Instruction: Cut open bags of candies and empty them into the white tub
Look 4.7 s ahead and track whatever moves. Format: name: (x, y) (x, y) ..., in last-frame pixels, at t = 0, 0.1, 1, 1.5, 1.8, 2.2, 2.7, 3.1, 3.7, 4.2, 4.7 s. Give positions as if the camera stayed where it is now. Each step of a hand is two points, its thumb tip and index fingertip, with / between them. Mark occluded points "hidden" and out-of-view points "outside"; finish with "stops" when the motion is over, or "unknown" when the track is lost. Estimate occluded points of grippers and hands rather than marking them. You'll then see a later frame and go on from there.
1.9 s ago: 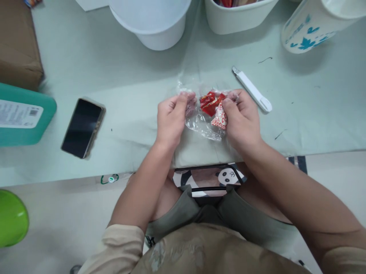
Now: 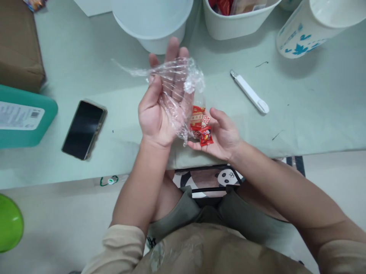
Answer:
clear plastic wrapper: (178, 93) (166, 93) (145, 95) (159, 104) (160, 102) (159, 101) (201, 122) (208, 116) (208, 117) (202, 112) (214, 107)
bunch of red wrapped candies: (200, 126) (200, 125) (219, 117) outside outside hidden hidden hidden hidden hidden hidden
left hand: (157, 80)/(160, 56) (143, 80)/(142, 49) (101, 76)/(83, 47) (129, 83)/(121, 71) (134, 81)/(128, 69) (137, 72)/(133, 61) (179, 88)/(188, 88) (184, 90)/(190, 94) (191, 87)/(188, 103) (166, 72)/(175, 102) (191, 98)/(190, 107)
right hand: (206, 104)/(190, 113) (207, 104)/(189, 113) (217, 97)/(205, 102) outside/(246, 3) outside outside (203, 101)/(200, 114) (254, 74)/(226, 102) (240, 90)/(229, 99) unknown

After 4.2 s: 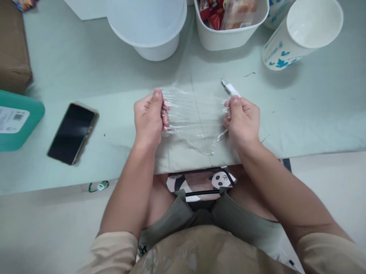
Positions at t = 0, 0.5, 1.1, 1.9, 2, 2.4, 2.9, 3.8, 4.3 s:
clear plastic wrapper: (194, 118) (206, 113) (207, 108) (207, 118) (205, 121) (217, 111) (211, 123) (208, 119) (203, 130)
left hand: (160, 81)/(169, 108) (184, 105)/(183, 113) (190, 116)/(188, 117) (180, 133)/(164, 140) (167, 121)/(169, 138) (173, 99)/(176, 112) (162, 81)/(194, 110) (171, 94)/(170, 101) (184, 106)/(179, 105)

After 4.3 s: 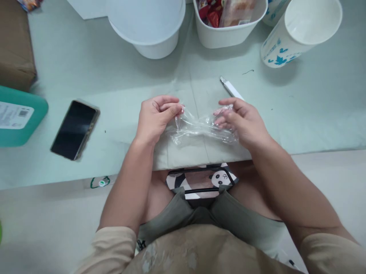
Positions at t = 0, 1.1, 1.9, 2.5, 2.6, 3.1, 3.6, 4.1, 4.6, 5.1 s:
clear plastic wrapper: (201, 126) (204, 123) (202, 122) (201, 120) (201, 119) (203, 115) (198, 111) (195, 111) (208, 104) (197, 111)
left hand: (182, 103)/(177, 102) (181, 100)/(181, 109) (175, 90)/(174, 102) (176, 92)/(174, 102) (173, 91)/(171, 101) (177, 91)/(174, 105) (159, 75)/(160, 100) (145, 69)/(158, 98) (172, 87)/(181, 102) (170, 102)/(173, 114)
right hand: (221, 110)/(220, 107) (232, 101)/(230, 103) (227, 105)/(225, 106) (231, 102)/(227, 104) (232, 100)/(228, 103) (238, 94)/(232, 98) (255, 84)/(249, 92) (231, 96)/(224, 103) (220, 103)/(216, 113) (265, 87)/(225, 101)

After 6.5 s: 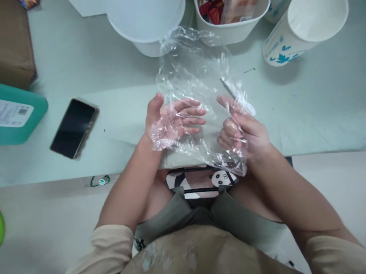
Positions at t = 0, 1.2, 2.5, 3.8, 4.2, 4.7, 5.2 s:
clear plastic wrapper: (197, 103) (198, 119) (203, 109) (196, 111) (191, 111) (207, 104) (195, 133)
left hand: (162, 83)/(195, 102) (173, 108)/(170, 112) (180, 102)/(170, 101) (180, 105)/(170, 98) (173, 98)/(160, 86) (191, 109)/(180, 107) (195, 121)/(196, 121)
right hand: (226, 115)/(211, 99) (222, 120)/(223, 125) (231, 104)/(234, 100) (217, 118)/(218, 110) (214, 135)/(212, 136) (226, 122)/(203, 107) (197, 144)/(197, 153)

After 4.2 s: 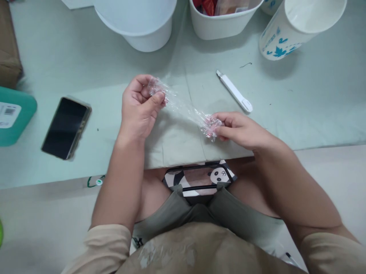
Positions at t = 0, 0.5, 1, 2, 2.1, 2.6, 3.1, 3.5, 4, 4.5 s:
clear plastic wrapper: (186, 108) (202, 100) (190, 130) (198, 111) (196, 110) (200, 109) outside hidden hidden hidden
left hand: (166, 95)/(153, 82) (186, 106)/(174, 104) (190, 118)/(191, 118) (204, 117)/(203, 115) (203, 113)/(200, 104) (206, 120)/(209, 105) (196, 103)/(200, 103) (141, 71)/(141, 86) (57, 95)/(63, 86) (35, 99)/(48, 81)
right hand: (210, 132)/(208, 133) (220, 118)/(197, 104) (192, 142)/(193, 151) (197, 120)/(193, 106) (196, 123)/(190, 106) (209, 113)/(198, 113) outside outside (40, 39)/(11, 39) (20, 19)/outside

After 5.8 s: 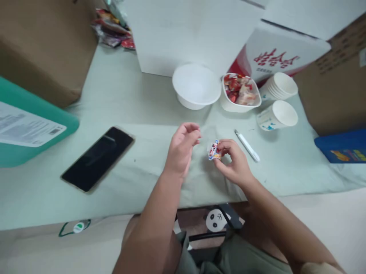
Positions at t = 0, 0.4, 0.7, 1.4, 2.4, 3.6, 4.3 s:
white utility knife: (247, 145) (247, 145) (246, 145) (255, 153) (240, 154) (246, 149) (261, 147)
small bag of multicolored candies: (214, 151) (234, 148) (233, 148) (212, 143) (222, 137) (228, 145) (238, 156)
left hand: (201, 131)/(196, 129) (251, 153)/(239, 143) (250, 150)/(238, 143) (217, 125)/(234, 141) (228, 129)/(229, 134) (244, 144)/(238, 142) (248, 165)/(245, 160)
right hand: (215, 156)/(216, 149) (252, 161)/(258, 151) (251, 152)/(248, 143) (261, 158)/(247, 151) (242, 161)/(232, 159) (247, 154)/(247, 149) (265, 153)/(257, 157)

